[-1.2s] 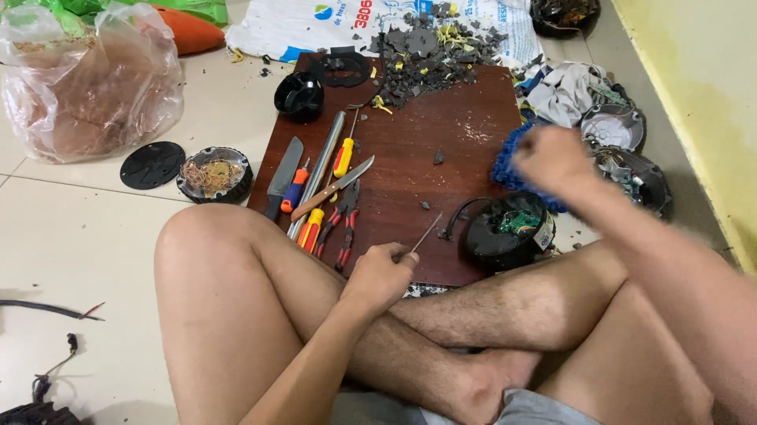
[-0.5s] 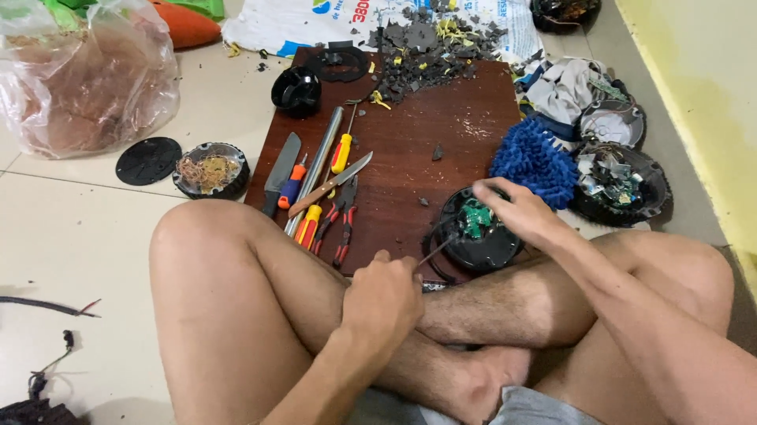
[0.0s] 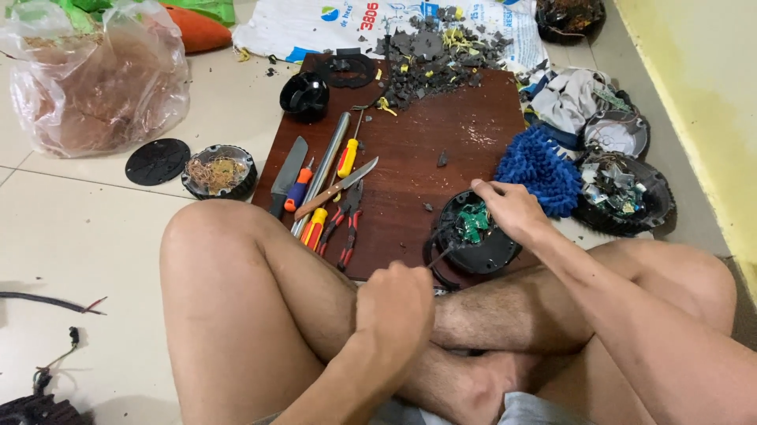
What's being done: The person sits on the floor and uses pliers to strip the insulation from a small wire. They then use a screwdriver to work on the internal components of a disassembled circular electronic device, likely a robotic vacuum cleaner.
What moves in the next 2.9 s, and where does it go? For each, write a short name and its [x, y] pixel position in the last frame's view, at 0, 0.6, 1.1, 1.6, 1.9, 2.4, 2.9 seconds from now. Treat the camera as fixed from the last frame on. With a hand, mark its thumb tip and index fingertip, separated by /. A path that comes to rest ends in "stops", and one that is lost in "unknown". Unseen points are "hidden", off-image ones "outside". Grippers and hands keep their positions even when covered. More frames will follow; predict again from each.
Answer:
thin metal screwdriver: [433, 262] [434, 270] [443, 263] [457, 259] [445, 261] [447, 268] [450, 274]
round black device with green circuit board: [478, 233] [476, 233] [481, 231] [494, 231] [494, 232] [477, 241] [480, 233]
left hand: [410, 292]/[415, 292] [408, 303]/[411, 296] [427, 295]/[430, 291] [460, 300]/[457, 279] [428, 273]/[431, 276] [466, 297]/[465, 295] [444, 306]/[445, 293]
right hand: [471, 179]/[482, 183] [462, 182]/[475, 184] [468, 182]/[478, 184] [488, 180]/[501, 185] [482, 182]/[494, 186] [451, 192]/[460, 197] [467, 184]/[479, 186]

